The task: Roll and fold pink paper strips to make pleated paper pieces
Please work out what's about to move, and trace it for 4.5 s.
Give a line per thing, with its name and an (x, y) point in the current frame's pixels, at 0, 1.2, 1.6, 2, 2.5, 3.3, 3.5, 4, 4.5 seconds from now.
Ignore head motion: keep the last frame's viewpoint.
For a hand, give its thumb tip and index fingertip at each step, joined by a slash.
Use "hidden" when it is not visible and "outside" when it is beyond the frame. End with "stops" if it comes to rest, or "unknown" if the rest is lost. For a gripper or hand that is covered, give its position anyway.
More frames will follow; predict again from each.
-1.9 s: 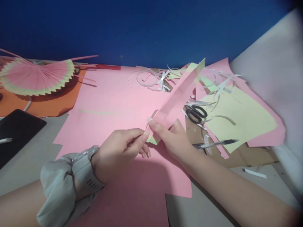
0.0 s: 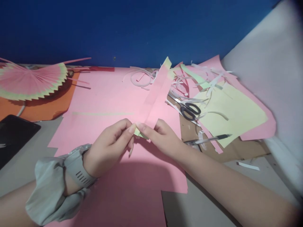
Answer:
folded pink paper strip with green ends: (155, 100) (155, 96) (151, 96) (151, 107) (153, 117) (154, 131) (152, 133) (135, 159) (138, 167)
left hand: (135, 127)/(132, 142) (135, 127)/(132, 143) (135, 129)/(137, 147) (145, 139)/(138, 156) (148, 144)/(142, 158) (143, 161)/(132, 166) (149, 149)/(137, 154) (147, 133)/(138, 144) (145, 135)/(132, 145)
right hand: (139, 124)/(145, 140) (135, 133)/(138, 153) (138, 130)/(140, 152) (142, 123)/(139, 144) (148, 114)/(138, 123) (165, 98)/(161, 99) (163, 100)/(159, 103) (142, 116)/(150, 126) (141, 119)/(149, 129)

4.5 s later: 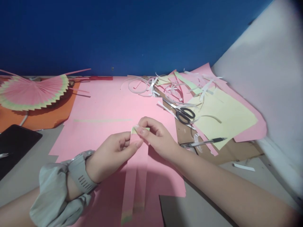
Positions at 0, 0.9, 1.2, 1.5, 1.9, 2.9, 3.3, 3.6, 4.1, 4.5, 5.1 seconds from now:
folded pink paper strip with green ends: (135, 172) (151, 147) (145, 124) (137, 114) (138, 125) (139, 151) (139, 151) (134, 134) (126, 120) (125, 116) (126, 115)
left hand: (142, 141)/(130, 150) (154, 184)/(152, 184) (149, 154)/(147, 160) (143, 142)/(141, 146) (123, 124)/(136, 135) (131, 131)/(132, 125) (133, 134)/(132, 127) (130, 129)/(129, 117) (129, 126)/(122, 137) (132, 129)/(126, 136) (132, 124)/(128, 134)
right hand: (137, 126)/(145, 134) (155, 108)/(155, 116) (165, 103)/(153, 113) (136, 131)/(137, 130) unknown

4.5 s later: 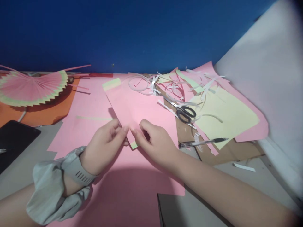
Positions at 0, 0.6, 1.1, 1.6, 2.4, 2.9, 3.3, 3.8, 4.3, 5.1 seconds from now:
folded pink paper strip with green ends: (125, 113) (126, 112) (126, 115) (123, 109) (133, 144) (122, 169) (119, 171) (103, 170) (118, 177) (111, 174)
left hand: (132, 126)/(126, 134) (132, 121)/(128, 131) (132, 131)/(127, 135) (128, 124)/(126, 125) (132, 132)/(135, 129) (134, 130)/(137, 136) (131, 126)/(136, 130) (134, 127)/(135, 142) (139, 134)/(146, 140) (144, 138)/(138, 142)
right hand: (134, 130)/(147, 139) (137, 128)/(145, 134) (134, 138)/(145, 144) (140, 131)/(138, 138) (135, 132)/(146, 139) (137, 127)/(144, 137) (138, 129)/(144, 140) (138, 131)/(135, 135) (135, 128)/(139, 131) (138, 127)/(139, 137)

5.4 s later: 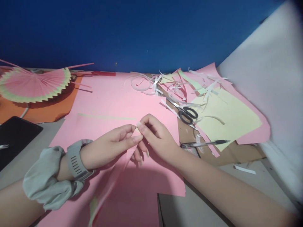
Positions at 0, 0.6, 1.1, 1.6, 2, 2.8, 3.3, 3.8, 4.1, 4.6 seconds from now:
folded pink paper strip with green ends: (116, 172) (129, 177) (132, 175) (142, 171) (143, 171) (140, 172) (142, 172) (143, 172) (142, 173) (139, 170)
left hand: (143, 135)/(143, 143) (145, 139)/(140, 148) (138, 139)/(133, 154) (138, 141)/(133, 156) (136, 136)/(134, 152) (137, 136)/(130, 150) (137, 134)/(131, 149) (133, 128)/(128, 148) (132, 128)/(127, 146) (127, 123)/(124, 141)
right hand: (139, 127)/(141, 131) (143, 130)/(146, 141) (141, 135)/(148, 145) (140, 134)/(148, 144) (138, 134)/(148, 142) (140, 131)/(145, 142) (138, 129)/(145, 140) (141, 125)/(148, 140) (132, 134)/(148, 141) (131, 138)/(147, 144)

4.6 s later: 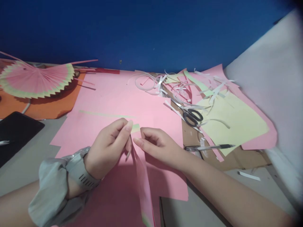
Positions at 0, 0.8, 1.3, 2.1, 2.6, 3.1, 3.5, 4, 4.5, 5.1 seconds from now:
folded pink paper strip with green ends: (143, 173) (145, 173) (140, 167) (144, 152) (138, 162) (137, 162) (136, 161) stops
left hand: (131, 124)/(128, 142) (129, 120)/(129, 136) (143, 131)/(141, 133) (149, 142)/(150, 150) (152, 148)/(145, 169) (153, 147)/(148, 167) (153, 144)/(144, 165) (155, 146)/(146, 166) (152, 147)/(144, 167) (151, 142)/(152, 154)
right hand: (135, 139)/(151, 146) (136, 138)/(145, 150) (144, 128)/(147, 138) (147, 122)/(146, 127) (149, 120)/(153, 131) (150, 118)/(155, 130) (150, 119)/(154, 132) (151, 119)/(153, 132) (147, 126)/(150, 134) (145, 126)/(150, 134)

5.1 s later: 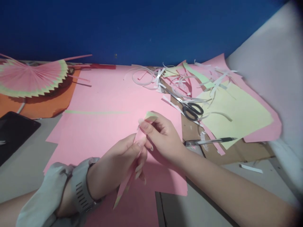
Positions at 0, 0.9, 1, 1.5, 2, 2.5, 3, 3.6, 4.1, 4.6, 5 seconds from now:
folded pink paper strip with green ends: (134, 155) (137, 152) (136, 152) (136, 152) (137, 144) (136, 143) (139, 139) (140, 137) (139, 132) stops
left hand: (148, 137)/(150, 149) (150, 142)/(148, 159) (148, 139)/(151, 154) (146, 139)/(145, 160) (145, 139)/(147, 153) (144, 137)/(148, 146) (144, 138)/(148, 150) (143, 139)/(150, 150) (146, 138)/(138, 160) (145, 133)/(142, 157) (148, 133)/(145, 154)
right hand: (141, 122)/(147, 130) (154, 109)/(154, 125) (154, 109)/(154, 125) (152, 112)/(151, 127) (146, 114)/(149, 130) (141, 120)/(146, 131) (142, 119)/(148, 129) (142, 118)/(148, 129) (140, 123)/(150, 132) (142, 118)/(149, 131) (138, 123)/(148, 131)

